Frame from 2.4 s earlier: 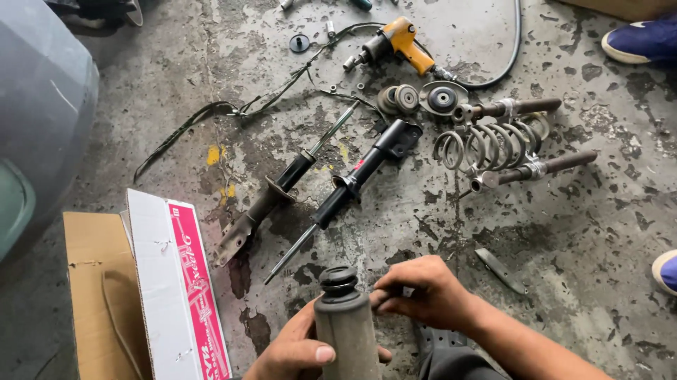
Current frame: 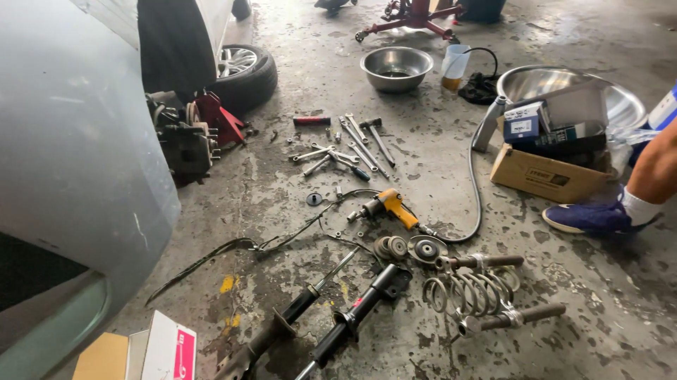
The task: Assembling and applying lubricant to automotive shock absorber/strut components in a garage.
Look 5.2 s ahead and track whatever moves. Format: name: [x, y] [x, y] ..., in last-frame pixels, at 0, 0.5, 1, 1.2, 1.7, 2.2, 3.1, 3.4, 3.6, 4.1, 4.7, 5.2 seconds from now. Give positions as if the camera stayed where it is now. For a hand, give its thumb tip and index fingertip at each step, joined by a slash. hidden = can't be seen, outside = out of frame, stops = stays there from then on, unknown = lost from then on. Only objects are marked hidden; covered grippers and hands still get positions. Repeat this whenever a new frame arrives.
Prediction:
glossy black strut with red sticker: [347, 321] [347, 321] [347, 321] [347, 321] [347, 321] [347, 321] [347, 321] [347, 321] [347, 321] [346, 326] [342, 343] outside

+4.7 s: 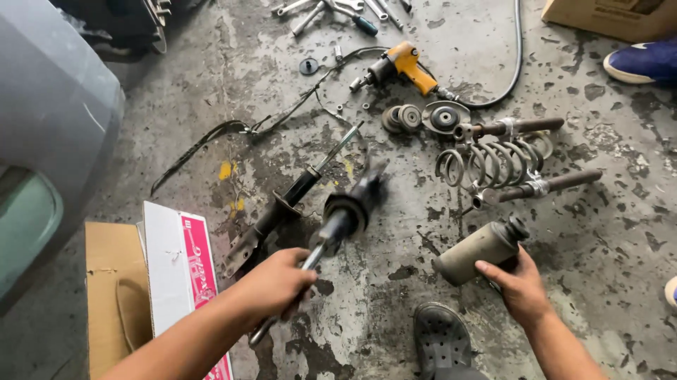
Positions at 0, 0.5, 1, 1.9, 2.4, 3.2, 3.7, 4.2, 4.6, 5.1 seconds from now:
grey dust boot with black bump stop: [480, 251] [434, 273] [373, 312] [371, 314] [371, 314] [371, 314] [395, 310] [330, 213] [201, 368] [223, 304]
glossy black strut with red sticker: [341, 220] [282, 294] [264, 310] [306, 278] [337, 223] [326, 236] [281, 274] [281, 291] [265, 300] [297, 268]
left hand: [315, 272]/[315, 275] [210, 271]/[254, 294] [266, 292]/[271, 279] [301, 264]/[316, 232] [339, 226]/[360, 225] [323, 224]/[342, 223] [311, 260]/[329, 257] [311, 294]/[332, 274] [326, 295]/[327, 273] [330, 296]/[289, 264]
right hand: [483, 265]/[489, 238] [439, 289]/[448, 257] [371, 321]/[375, 291] [331, 307]/[317, 267] [327, 289]/[319, 257] [338, 281]/[340, 247] [383, 299]/[408, 270] [338, 253]/[327, 134] outside/[174, 286] [255, 327]/[211, 246]

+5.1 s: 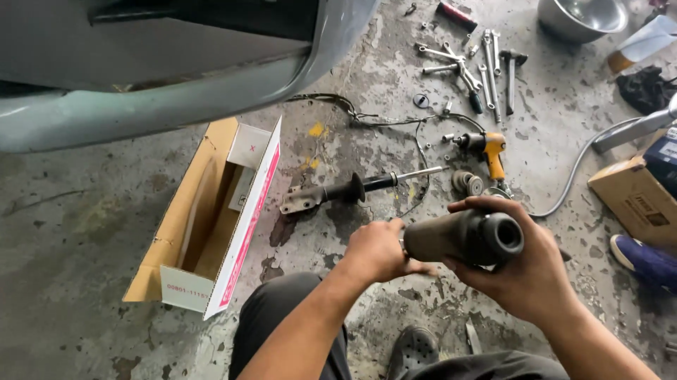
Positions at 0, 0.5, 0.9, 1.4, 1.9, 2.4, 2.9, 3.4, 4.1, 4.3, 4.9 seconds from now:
grey dust boot with black bump stop: [460, 239] [460, 236] [434, 236] [433, 226] [437, 226] [428, 240] [421, 236] [423, 234] [430, 232] [434, 232] [419, 250]
glossy black strut with red sticker: [403, 244] [401, 247] [394, 244] [395, 241] [399, 240] [398, 245] [400, 242] [407, 240] [422, 238] [425, 237] [419, 255]
left hand: [435, 276]/[394, 237] [400, 267]/[407, 241] [402, 259]/[407, 241] [410, 255]/[402, 220] [408, 256]/[405, 228] [404, 257]/[404, 230] [406, 263]/[405, 223] [425, 263]/[414, 221] [440, 261]/[425, 221] [443, 261]/[429, 216] [414, 267]/[416, 241]
right hand: [447, 264]/[470, 200] [451, 259]/[472, 194] [432, 265]/[437, 208] [465, 235]/[473, 190] [471, 233]/[471, 200] [468, 272]/[474, 193] [424, 259]/[425, 235] [429, 255]/[430, 220] [490, 216]/[487, 198] [489, 216]/[486, 198] [491, 241]/[489, 221]

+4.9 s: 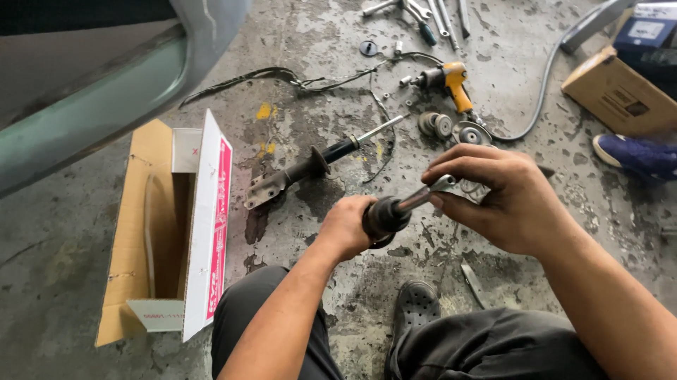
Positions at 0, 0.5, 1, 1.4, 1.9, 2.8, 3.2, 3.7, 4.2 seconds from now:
grey dust boot with black bump stop: [384, 217] [390, 209] [395, 208] [399, 207] [398, 205] [387, 207] [382, 206] [382, 205] [391, 221]
left hand: [383, 236]/[379, 209] [390, 231]/[385, 198] [400, 233]/[395, 193] [403, 234]/[398, 192] [402, 234]/[391, 188] [343, 222]/[337, 177] [350, 228]/[332, 178] [381, 241]/[364, 188] [386, 252]/[374, 194]
right hand: [431, 200]/[424, 179] [431, 193]/[423, 170] [436, 195]/[421, 173] [449, 184]/[444, 164] [447, 177]/[444, 164] [446, 157]/[442, 145] [446, 145]/[439, 133] [453, 135]/[445, 121] [423, 243]/[411, 167]

